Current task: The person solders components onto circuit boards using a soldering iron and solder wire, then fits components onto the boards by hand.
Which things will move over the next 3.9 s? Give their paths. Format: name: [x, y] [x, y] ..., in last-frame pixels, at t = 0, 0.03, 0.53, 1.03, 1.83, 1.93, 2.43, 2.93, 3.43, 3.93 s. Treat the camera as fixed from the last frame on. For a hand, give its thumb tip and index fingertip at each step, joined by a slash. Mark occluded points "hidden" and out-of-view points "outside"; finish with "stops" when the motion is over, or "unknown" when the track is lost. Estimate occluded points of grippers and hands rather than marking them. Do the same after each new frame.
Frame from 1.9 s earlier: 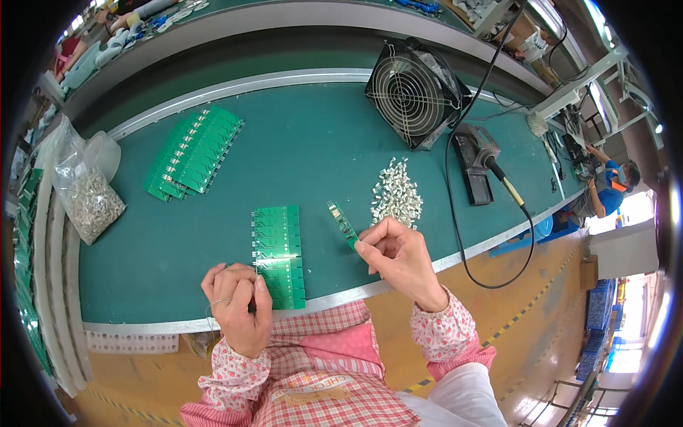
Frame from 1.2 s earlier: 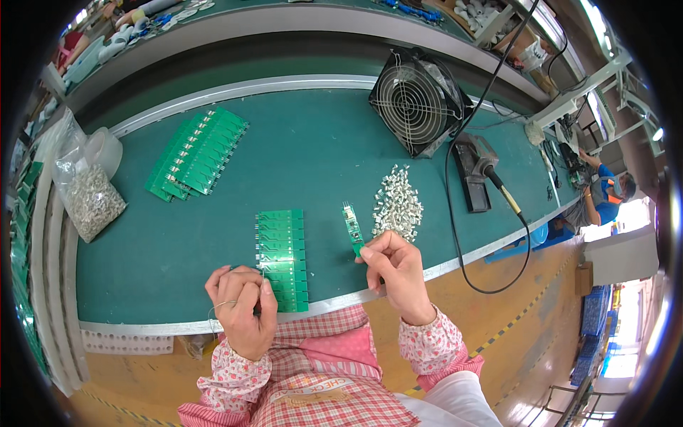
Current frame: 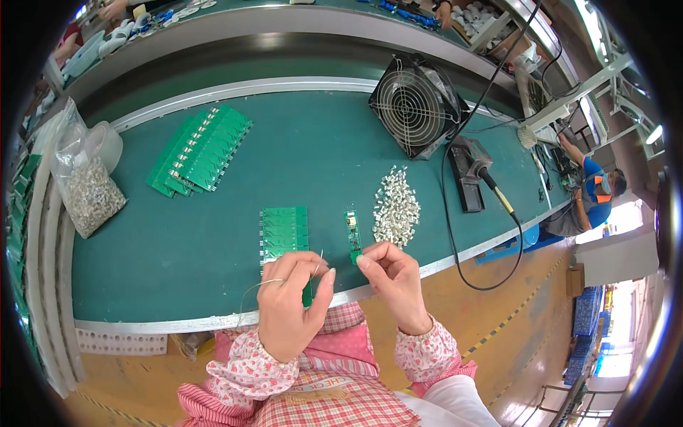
small narrow green circuit board: [353, 235] [353, 235] [353, 227] [365, 232] [370, 240] [372, 241] [373, 245] [366, 250] [346, 229] [349, 230]
thin solder wire: [271, 281] [273, 278] [288, 263] [301, 253] [302, 257] [305, 257] [305, 258] [300, 299] [269, 256] [276, 263]
left hand: [323, 277]/[320, 279] [328, 274]/[324, 275] [346, 260]/[341, 261] [349, 253]/[346, 254] [355, 256]/[347, 255] [356, 256]/[348, 255] [356, 259]/[351, 256] [344, 254]/[340, 250] [327, 253]/[320, 250] [337, 255]/[333, 256]
right hand: [360, 260]/[363, 265] [359, 261]/[362, 266] [354, 258]/[358, 263] [356, 261]/[359, 264] [385, 252]/[401, 249] [382, 253]/[400, 250] [382, 254]/[398, 254] [400, 253]/[404, 247] [386, 264]/[388, 259] [343, 266]/[345, 265]

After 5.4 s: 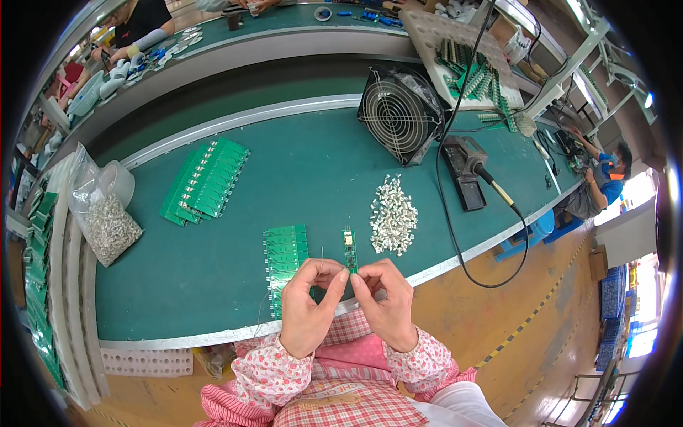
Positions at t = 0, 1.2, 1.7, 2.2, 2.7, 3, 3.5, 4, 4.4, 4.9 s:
small narrow green circuit board: [350, 250] [351, 258] [340, 277] [330, 271] stops
thin solder wire: [288, 282] [279, 279] [279, 280] [266, 274] [247, 284] [246, 285] stops
left hand: [343, 276]/[340, 274] [338, 272]/[338, 271] [329, 279]/[334, 262] [327, 282]/[318, 260] [310, 279]/[301, 262] [308, 278]/[299, 261] [308, 282]/[297, 265] stops
right hand: [354, 277]/[359, 276] [358, 283]/[360, 284] [356, 293]/[358, 296] [354, 279]/[352, 285] [348, 282]/[350, 285] [348, 279]/[350, 282] [353, 276]/[352, 288] [356, 273]/[356, 293] [357, 268]/[357, 289] [358, 266]/[358, 288]

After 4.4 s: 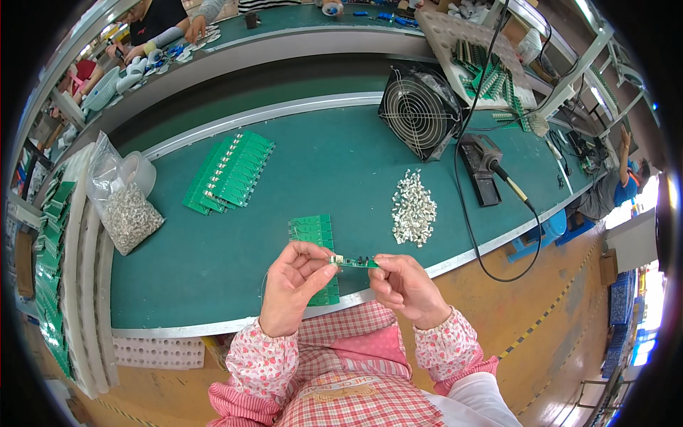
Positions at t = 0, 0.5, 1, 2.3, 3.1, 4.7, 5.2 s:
soldering iron: [507, 178] [507, 178] [507, 178] [507, 178] [507, 178] [431, 309] [418, 310]
thin solder wire: [268, 272] [266, 274] [269, 275] [288, 299] [280, 306] hidden [308, 312]
left hand: [333, 270]/[321, 254] [333, 275]/[322, 257] [338, 278]/[327, 262] [344, 275]/[337, 269] [322, 294]/[317, 305] unknown
right hand: [380, 257]/[379, 278] [381, 255]/[380, 276] [383, 256]/[379, 272] [379, 249]/[374, 261] [500, 192]/[492, 192] [397, 315]/[408, 308] [393, 318]/[403, 311]

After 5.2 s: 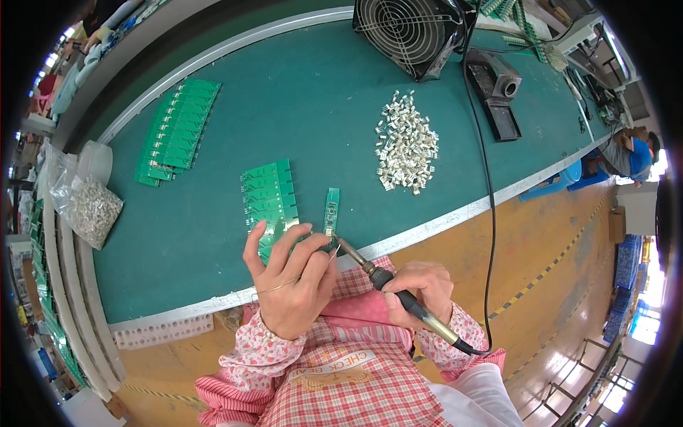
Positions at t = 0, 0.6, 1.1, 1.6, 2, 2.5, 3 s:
soldering iron: [408, 299] [413, 298] [426, 288] [421, 289] [417, 286] [416, 285] [415, 291]
thin solder wire: [277, 287] [272, 279] [267, 272] [273, 276] stops
right hand: [383, 289]/[394, 283] [389, 298]/[396, 289] [390, 280]/[410, 265] [382, 284]/[407, 270] [377, 281]/[402, 267] stops

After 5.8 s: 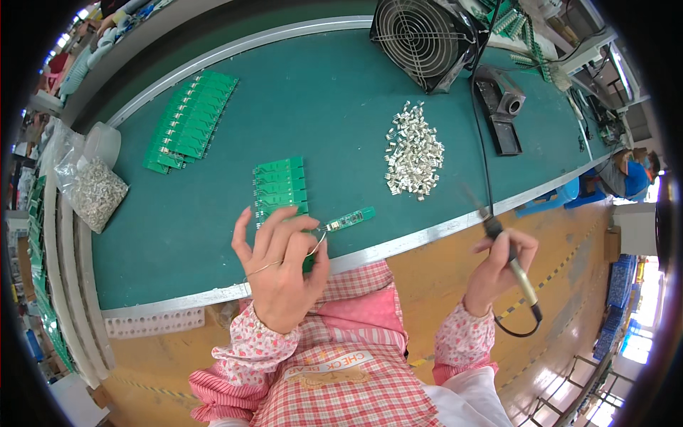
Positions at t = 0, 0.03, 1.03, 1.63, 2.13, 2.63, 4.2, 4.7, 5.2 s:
small narrow green circuit board: [350, 219] [350, 219] [350, 219] [348, 214] [302, 121] [306, 118] [310, 121] [307, 124] [283, 147]
soldering iron: [510, 256] [518, 250] [538, 130] stops
thin solder wire: [267, 267] [264, 270] [225, 282] [231, 281] [188, 174] [211, 175] [209, 177] [210, 177] [222, 186]
left hand: [316, 245]/[310, 255] [314, 245]/[308, 255] [251, 252]/[257, 260] [265, 250]/[266, 261] [224, 153]/[233, 170] [246, 161]/[251, 179] [248, 163]/[250, 180] [251, 165]/[251, 180] [287, 180]/[266, 178]
right hand: [495, 239]/[503, 233] [511, 229]/[514, 225] [531, 116]/[522, 109] [377, 214]/[377, 199] [329, 140]/[330, 147] [325, 140]/[330, 143] [331, 141]/[334, 148] [328, 145]/[332, 148] [306, 173]/[318, 165]

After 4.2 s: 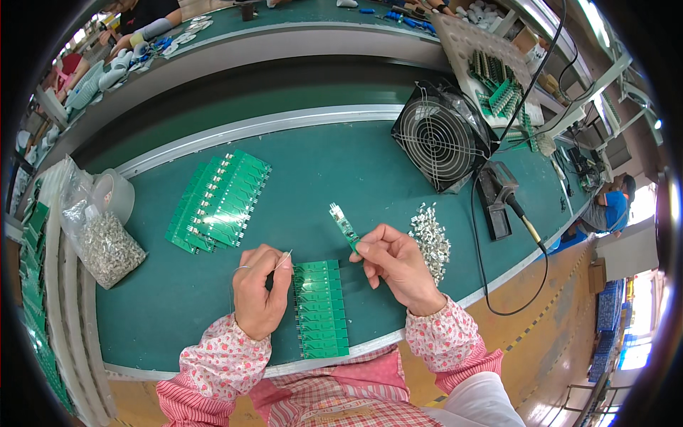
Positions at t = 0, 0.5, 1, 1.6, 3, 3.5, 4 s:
small narrow green circuit board: [346, 227] [343, 230] [320, 249] [320, 249] [334, 239] stops
thin solder wire: [243, 267] [243, 267] [256, 276] [255, 277] [253, 270] stops
left hand: [283, 259]/[283, 273] [286, 260]/[284, 272] [318, 275]/[302, 275] [316, 269]/[298, 279] [307, 263]/[298, 271] stops
right hand: [360, 244]/[361, 248] [359, 248]/[358, 248] [336, 270]/[347, 264] [334, 271]/[345, 265] [349, 256]/[355, 259] stops

